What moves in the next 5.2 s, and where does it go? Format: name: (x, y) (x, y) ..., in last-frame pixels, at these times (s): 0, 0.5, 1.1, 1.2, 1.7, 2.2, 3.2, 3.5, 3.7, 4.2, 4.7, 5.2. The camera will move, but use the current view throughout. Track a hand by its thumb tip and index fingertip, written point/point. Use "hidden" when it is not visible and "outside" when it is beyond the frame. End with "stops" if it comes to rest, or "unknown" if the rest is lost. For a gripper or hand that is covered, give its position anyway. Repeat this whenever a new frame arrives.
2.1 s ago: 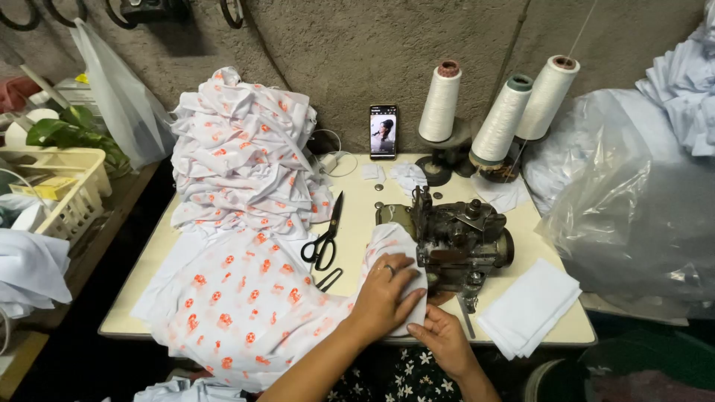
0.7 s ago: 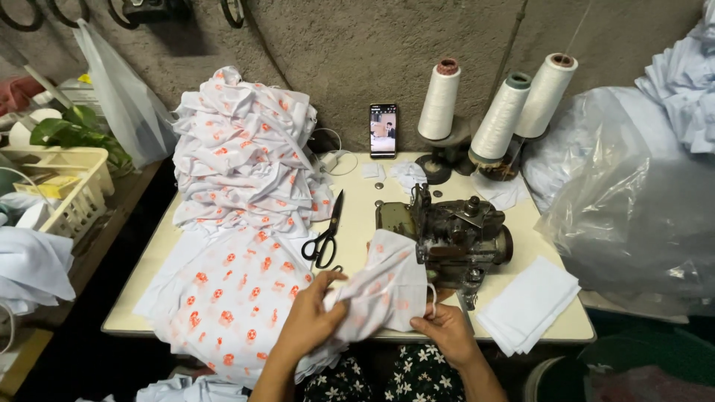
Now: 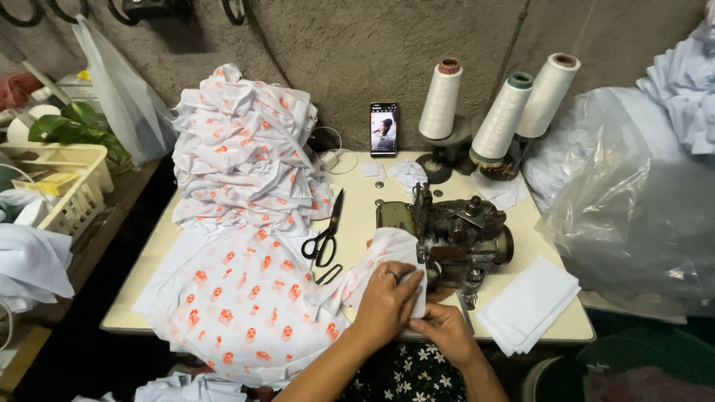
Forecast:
white garment with orange print: (274, 299) (271, 297) (273, 299) (272, 299) (272, 299) (271, 299) (274, 298) (272, 299) (272, 299) (273, 302) (275, 304) (266, 315)
left hand: (419, 285)/(420, 268) (419, 285)/(423, 270) (419, 287)/(421, 271) (419, 288)/(422, 270) (418, 291)/(423, 274) (416, 292)/(419, 277) (422, 293)/(424, 282) (422, 283)/(425, 268) (411, 267)/(413, 255) (386, 267)/(382, 252) (444, 317)/(443, 287) (386, 363)/(380, 360)
right hand: (410, 323)/(405, 317) (411, 322)/(406, 317) (413, 321)/(408, 321) (412, 321)/(408, 319) (414, 320)/(418, 324) (410, 329)/(407, 325) (414, 313)/(414, 311) (416, 309)/(416, 303) (415, 310)/(413, 297) (406, 303)/(407, 307) (463, 270)/(456, 272) (423, 378)/(425, 365)

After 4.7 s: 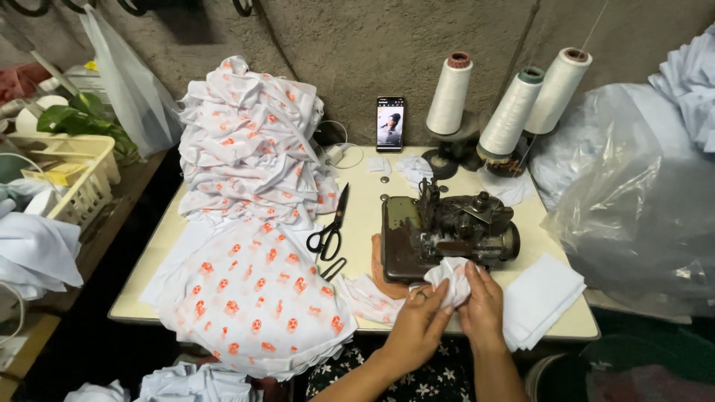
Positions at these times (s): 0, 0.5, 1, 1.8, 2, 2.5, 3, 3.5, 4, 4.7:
white garment with orange print: (281, 295) (274, 304) (272, 303) (273, 295) (271, 294) (267, 298) (272, 304) (279, 307) (297, 292) (285, 298)
left hand: (449, 310)/(449, 280) (393, 353)/(386, 351) (373, 312)/(377, 325) (363, 329)/(341, 306) (364, 330)/(344, 308) (292, 301)/(298, 300) (343, 376)/(339, 377) (317, 391)/(322, 383) (334, 197)/(330, 206) (425, 292)/(424, 265)
right hand: (468, 264)/(461, 267) (428, 369)/(430, 357) (398, 363)/(385, 297) (373, 305)/(371, 318) (368, 309)/(360, 314) (368, 357)/(378, 365) (395, 342)/(395, 345) (412, 398)/(402, 393) (429, 354)/(419, 351) (400, 349)/(392, 342)

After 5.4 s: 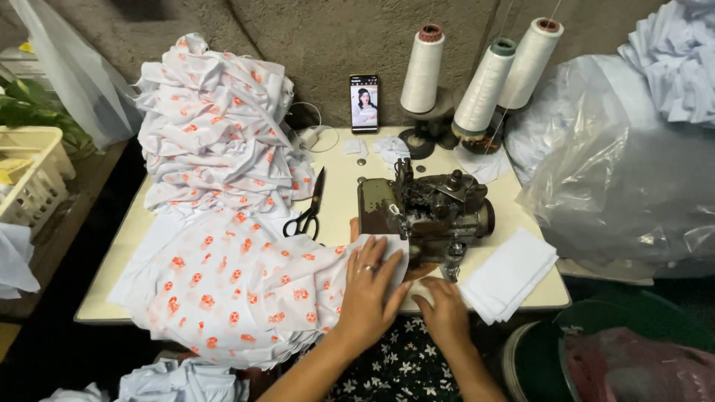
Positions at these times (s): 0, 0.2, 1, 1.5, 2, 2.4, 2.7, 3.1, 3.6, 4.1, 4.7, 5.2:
white fabric strip: (509, 272) (509, 272) (510, 273) (511, 271) (540, 262) (509, 298) (446, 298) (388, 280) (390, 292) (400, 307) (410, 320) (389, 294)
left hand: (408, 284)/(401, 252) (394, 298)/(389, 272) (442, 305)/(448, 300) (479, 293)/(473, 282) (467, 289)/(479, 290) (517, 322)/(507, 279) (453, 286)/(454, 284) (379, 251)/(371, 255) (395, 295)/(385, 285) (386, 266)/(384, 272) (405, 268)/(379, 267) (367, 235)/(370, 229)
right hand: (414, 296)/(420, 281) (451, 293)/(445, 291) (492, 295)/(490, 292) (485, 293)/(486, 294) (580, 267)/(583, 263) (523, 293)/(522, 275) (469, 344)/(485, 245) (411, 316)/(398, 312) (410, 311)/(398, 313) (413, 332)/(398, 316) (421, 365)/(392, 336) (408, 342)/(405, 340)

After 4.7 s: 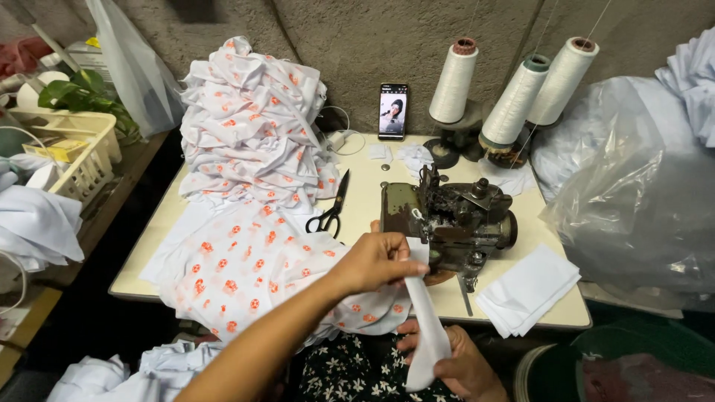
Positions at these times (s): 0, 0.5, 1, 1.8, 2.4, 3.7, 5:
white fabric strip: (427, 322) (407, 295) (416, 303) (409, 308) (418, 303) (418, 284) (413, 244)
left hand: (426, 270)/(400, 267) (390, 235)/(393, 230) (422, 240)/(420, 226) (420, 247)/(410, 246) (412, 284)/(433, 256) (389, 304)/(411, 277) (425, 275)/(430, 257)
right hand: (434, 367)/(406, 338) (423, 344)/(419, 342) (418, 355)/(414, 363) (405, 359)/(414, 339) (417, 349)/(421, 327) (421, 320)/(417, 310) (444, 280)/(431, 267)

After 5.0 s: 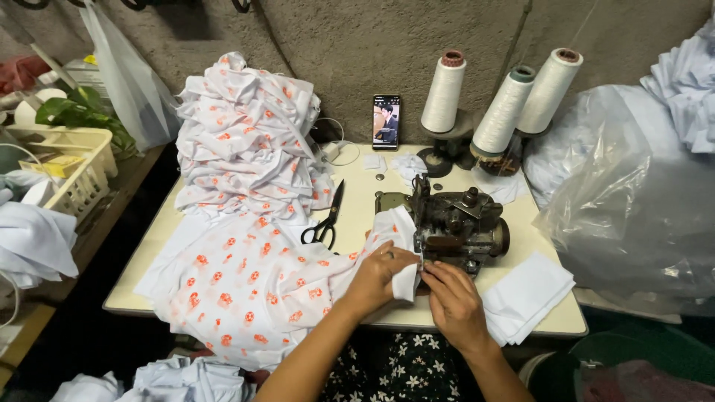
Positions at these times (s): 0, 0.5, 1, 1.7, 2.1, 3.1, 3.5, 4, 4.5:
white garment with orange print: (274, 288) (275, 289) (274, 289) (271, 289) (270, 288) (265, 289) (272, 292) (262, 296) (261, 302)
white fabric strip: (404, 251) (409, 243) (409, 246) (403, 230) (401, 224) (394, 241) (434, 265) (316, 243) hidden
left hand: (417, 282)/(422, 263) (402, 285)/(423, 264) (415, 291)/(423, 282) (416, 276)/(418, 270) (415, 273)/(418, 267) (387, 241)/(389, 220) (440, 276)/(431, 264) (310, 261)/(301, 233) (391, 349)/(385, 304)
right hand: (436, 287)/(423, 273) (436, 289)/(423, 279) (435, 280)/(423, 272) (431, 285)/(421, 276) (433, 285)/(422, 275) (386, 312)/(388, 295) (377, 318)/(374, 301) (397, 310)/(399, 304) (384, 316)/(379, 307)

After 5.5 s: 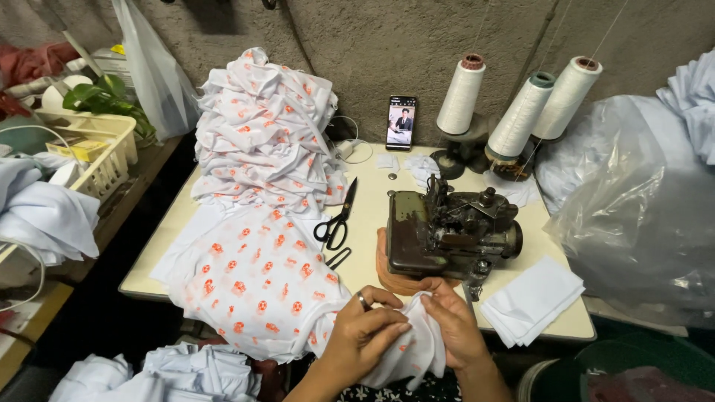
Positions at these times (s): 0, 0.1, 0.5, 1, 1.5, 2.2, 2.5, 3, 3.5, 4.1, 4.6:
white garment with orange print: (281, 288) (282, 289) (283, 287) (298, 277) stops
white fabric strip: (533, 299) (533, 299) (533, 299) (533, 299) (533, 299) (535, 297) (597, 284) (507, 313) (422, 299) (434, 320) (424, 296)
left hand: (404, 323)/(408, 322) (400, 322)/(397, 323) (390, 311)/(391, 308) (421, 219)/(422, 202) (436, 284)/(433, 256) (449, 304)/(446, 271) (438, 305)/(440, 287) (509, 340)/(492, 337) (412, 255)/(412, 256) (406, 250)/(399, 257) (408, 245)/(410, 242)
right hand: (422, 298)/(420, 287) (413, 305)/(412, 296) (391, 360)/(390, 327) (417, 329)/(398, 301) (408, 341)/(400, 332) (510, 307)/(508, 304) (644, 290)/(644, 296) (525, 292)/(512, 281) (437, 339)/(427, 316) (461, 371)/(419, 326) (432, 353)/(435, 354)

